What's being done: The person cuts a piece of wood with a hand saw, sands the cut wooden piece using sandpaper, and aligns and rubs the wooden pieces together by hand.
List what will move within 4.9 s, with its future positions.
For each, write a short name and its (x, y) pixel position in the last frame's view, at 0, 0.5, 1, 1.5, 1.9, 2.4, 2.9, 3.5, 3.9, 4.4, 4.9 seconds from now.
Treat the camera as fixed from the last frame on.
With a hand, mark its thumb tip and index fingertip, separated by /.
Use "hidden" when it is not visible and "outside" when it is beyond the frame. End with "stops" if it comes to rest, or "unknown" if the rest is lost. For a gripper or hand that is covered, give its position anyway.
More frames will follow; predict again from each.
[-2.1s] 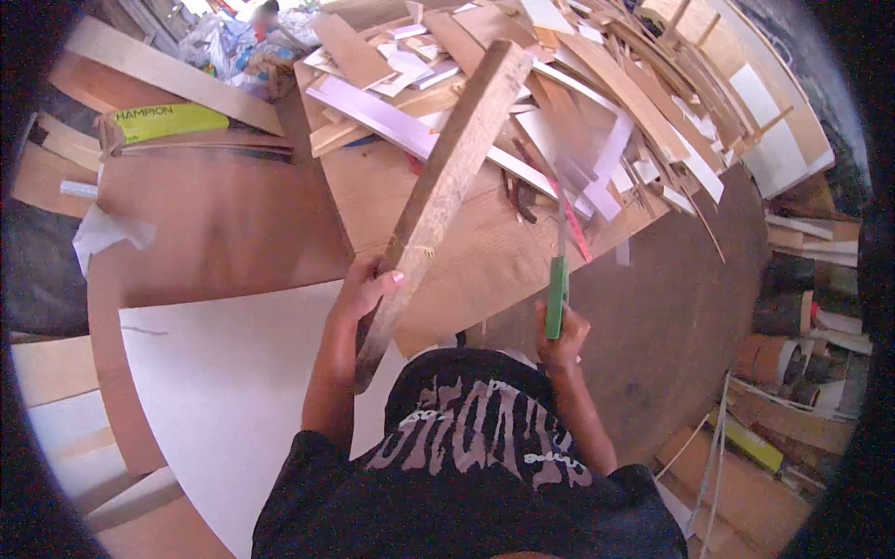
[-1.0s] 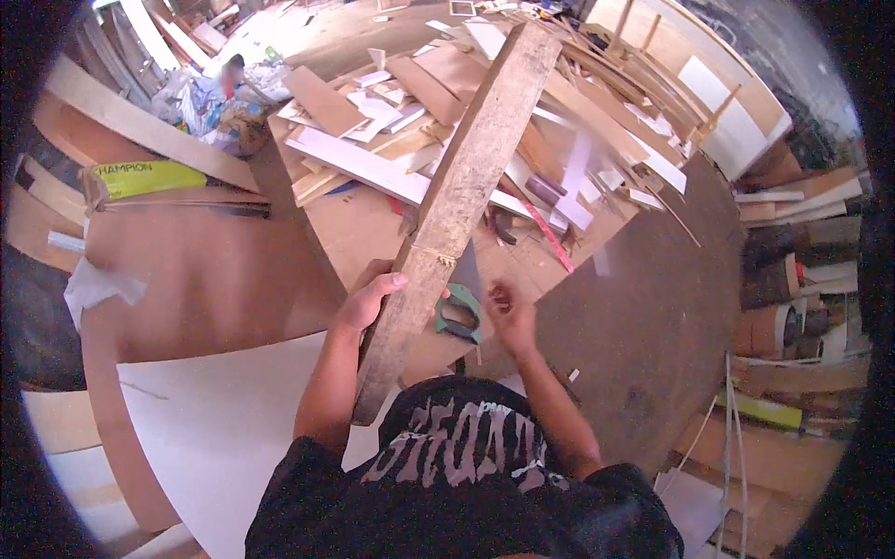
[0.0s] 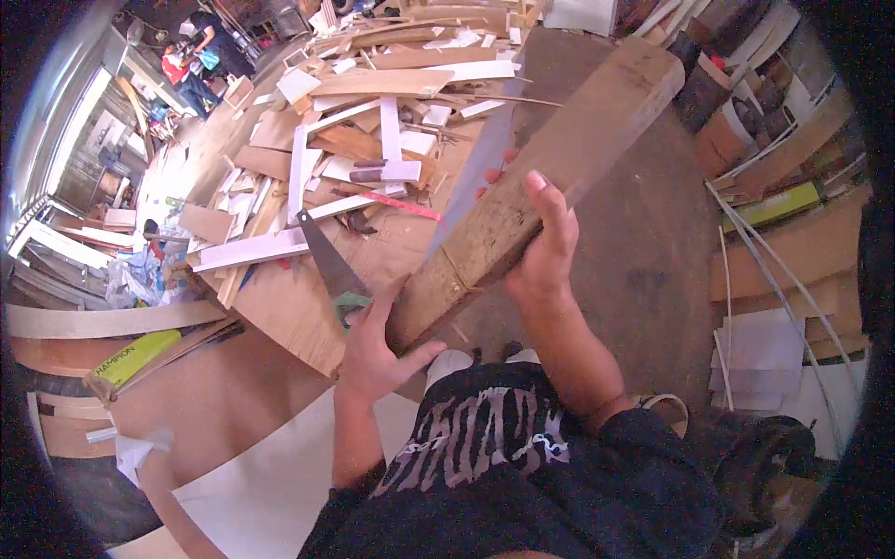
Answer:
hand saw with green handle: (333, 268) (333, 268) (333, 268) (333, 268) (333, 268) (330, 259) (372, 298) (525, 356) (524, 372) (430, 371) (430, 353)
long rough wooden beam: (510, 217) (518, 229) (457, 225) (344, 245) (324, 259) (285, 255) (297, 262) (405, 260) (395, 286) (393, 285) (424, 289)
left hand: (441, 349)/(404, 284) (447, 342)/(402, 289) (373, 323)/(355, 272) (296, 318)/(281, 276) (282, 327)/(267, 293) (260, 330)/(245, 305) (266, 331)/(255, 306) (351, 302)/(347, 271) (359, 302)/(363, 284) (365, 280)/(371, 263) (390, 292)/(400, 266)
right hand: (537, 178)/(515, 156) (575, 166)/(543, 156) (519, 160)/(492, 154) (415, 197)/(403, 183) (379, 258)/(379, 252) (352, 342)/(345, 320) (393, 345)/(398, 339) (490, 408)/(495, 408) (483, 413)/(487, 415) (389, 414)/(389, 417) (374, 390)/(381, 400)

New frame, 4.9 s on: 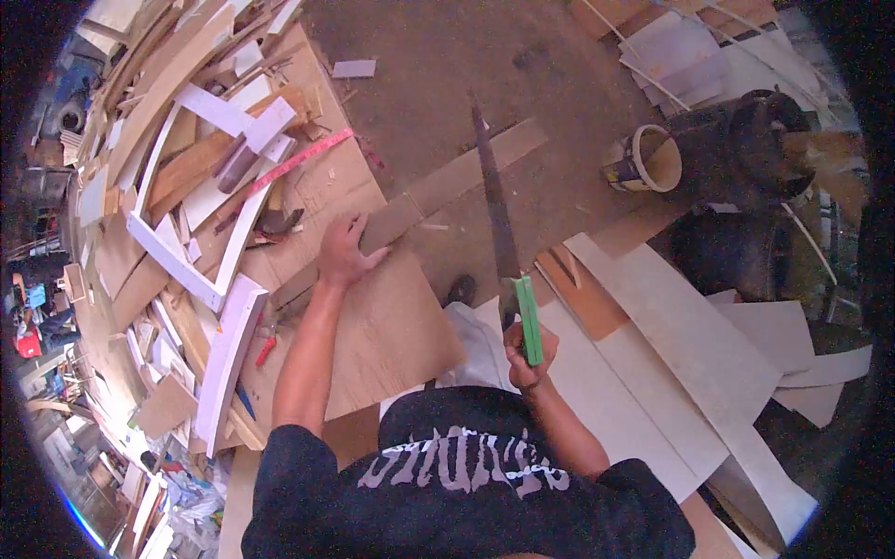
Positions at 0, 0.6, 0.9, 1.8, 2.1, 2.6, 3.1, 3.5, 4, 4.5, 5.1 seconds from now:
hand saw with green handle: (506, 252) (440, 233) (448, 239) (434, 249) (418, 229) (422, 245) (442, 267) (453, 288) (457, 290) (451, 288) (439, 283)
long rough wooden beam: (413, 207) (403, 209) (409, 206) (421, 197) (420, 196) (418, 196) (416, 190) stops
left hand: (384, 248)/(366, 213) (399, 236)/(372, 207) (400, 236)/(380, 203) (398, 233)/(389, 187) (396, 233)/(386, 192) (397, 234)/(387, 197) (395, 231)/(385, 188) (395, 230)/(390, 186) (396, 230)/(388, 187) (397, 229)/(388, 187) (395, 231)/(382, 191)
right hand: (506, 344)/(516, 344) (455, 287)/(459, 277) (471, 293)/(476, 288) (483, 309)/(484, 311) (467, 290)/(468, 288) (484, 313)/(487, 310) (505, 330)/(511, 331) (517, 355)/(522, 354) (519, 356)/(524, 354) (510, 351)/(518, 349) (504, 352)/(511, 346)

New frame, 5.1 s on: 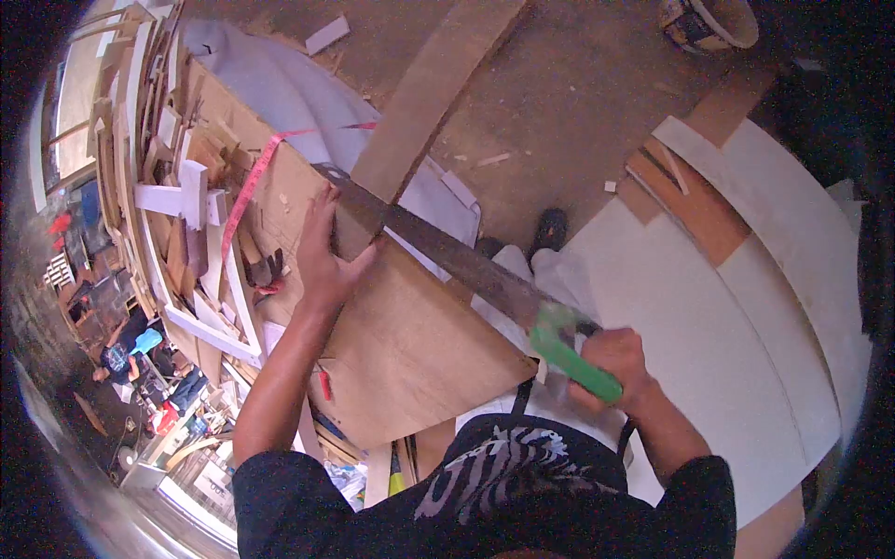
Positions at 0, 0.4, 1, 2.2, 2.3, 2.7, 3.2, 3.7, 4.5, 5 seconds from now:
hand saw with green handle: (475, 274) (444, 257) (437, 258) (414, 251) (458, 267) (430, 245) (445, 255) (424, 244) (462, 264) (465, 279)
long rough wooden beam: (380, 170) (381, 173) (384, 172) (393, 182) (395, 180) (403, 182) (396, 171) (387, 172) (383, 176) (389, 180)
right hand: (572, 378)/(581, 369) (539, 359)/(550, 357) (521, 374)/(538, 357) (471, 342)/(474, 337) (516, 357)/(521, 354) (508, 351)/(516, 345) (545, 359)/(565, 351) (509, 344)/(524, 338) (548, 366)/(558, 360) (547, 381)/(558, 376)

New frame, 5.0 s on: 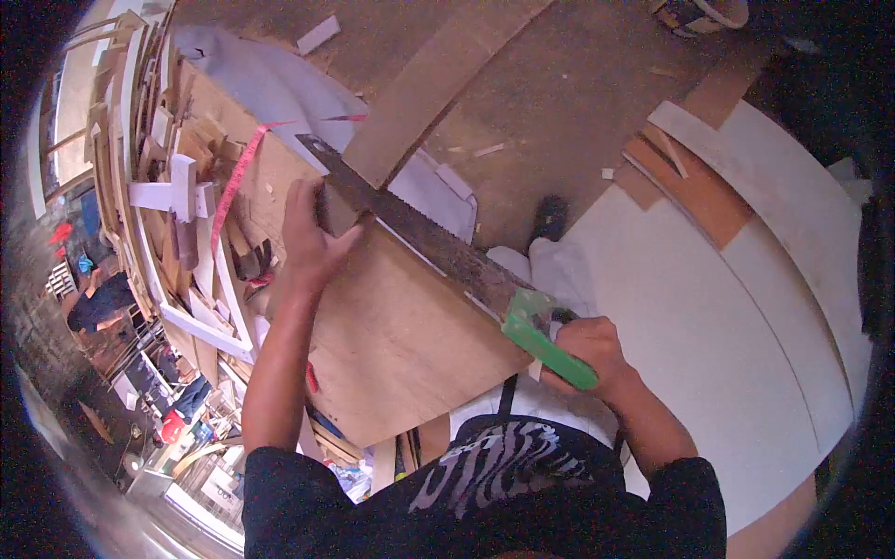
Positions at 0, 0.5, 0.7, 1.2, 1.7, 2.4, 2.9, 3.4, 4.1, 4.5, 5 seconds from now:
hand saw with green handle: (452, 259) (436, 291) (393, 333) (266, 308) (254, 273) (232, 351) (298, 167) (223, 384) (290, 211) (259, 418) (315, 183)
long rough wooden beam: (371, 161) (385, 150) (384, 151) (375, 168) (390, 177) (398, 182) (398, 189) (400, 188) (402, 182) (412, 190) (395, 206)
left hand: (361, 217)/(325, 182) (329, 193)/(312, 189) (305, 200)/(302, 205) (311, 197)/(312, 200) (323, 192)/(327, 192) (327, 191)/(330, 195) (332, 192)/(333, 191) (335, 192)/(336, 194) (332, 193)/(337, 194) (340, 191)/(341, 188) (356, 209)/(335, 191)
right hand: (543, 366)/(556, 360) (497, 414)/(508, 410) (441, 453)/(472, 440) (335, 409)/(379, 403) (313, 353)/(362, 344) (349, 444)/(391, 440) (311, 193)/(352, 204) (401, 511)/(433, 547) (324, 259)/(361, 281) (408, 514)/(446, 540) (343, 204)/(364, 221)

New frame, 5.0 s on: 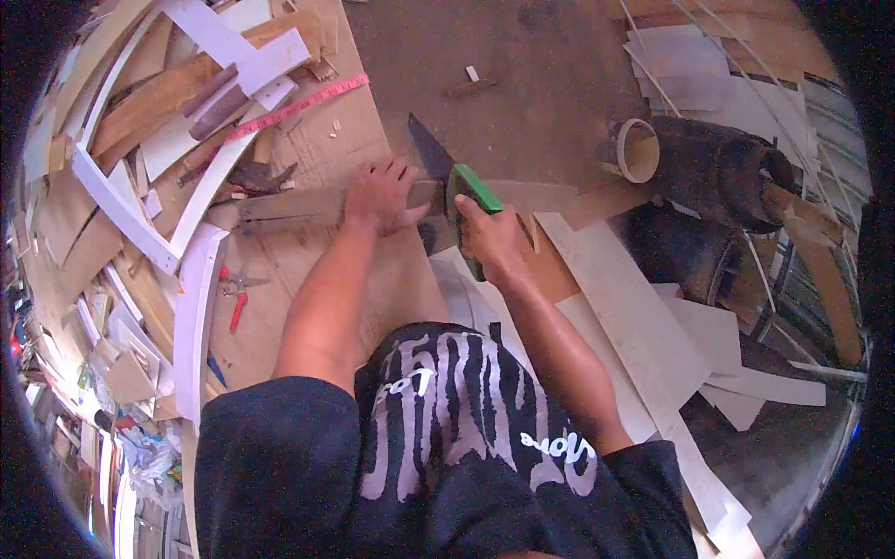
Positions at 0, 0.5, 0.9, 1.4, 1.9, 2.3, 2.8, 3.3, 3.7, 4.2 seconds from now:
hand saw with green handle: (447, 176) (466, 279) (440, 182) (492, 243) (364, 274) (324, 266) stops
long rough wooden beam: (417, 200) (425, 197) (334, 209) (329, 199) (345, 205) stops
short wooden block: hidden hidden hidden hidden hidden (386, 143) (386, 143) (386, 143) (386, 143) (392, 120)
left hand: (422, 195)/(407, 173) (422, 186)/(404, 177) (423, 185)/(406, 176) (414, 173)/(400, 167) (340, 302)/(338, 295) (404, 355)/(403, 349) (475, 272)/(469, 265) (477, 159)/(470, 159) (411, 158)/(395, 162) (414, 141)/(393, 142)
right hand: (459, 200)/(465, 215) (490, 342)/(491, 360) (457, 215)/(457, 232) (487, 293)/(488, 302) (432, 330)/(441, 326) (407, 319)/(385, 311) (497, 245)/(486, 233) (489, 155)/(485, 145) (449, 140)/(449, 138) (453, 123)/(452, 123)

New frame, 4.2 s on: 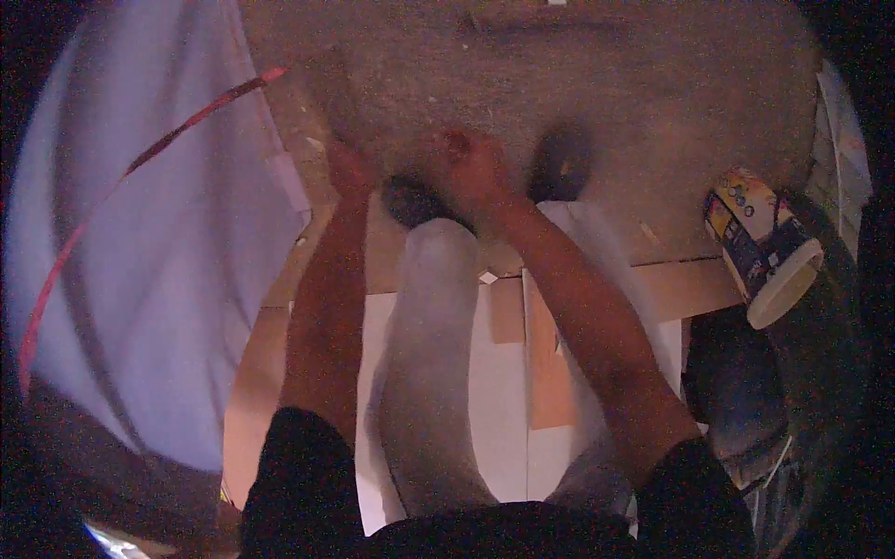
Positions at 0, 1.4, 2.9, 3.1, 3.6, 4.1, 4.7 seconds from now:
short wooden block: (336, 105) hidden outside outside outside outside outside

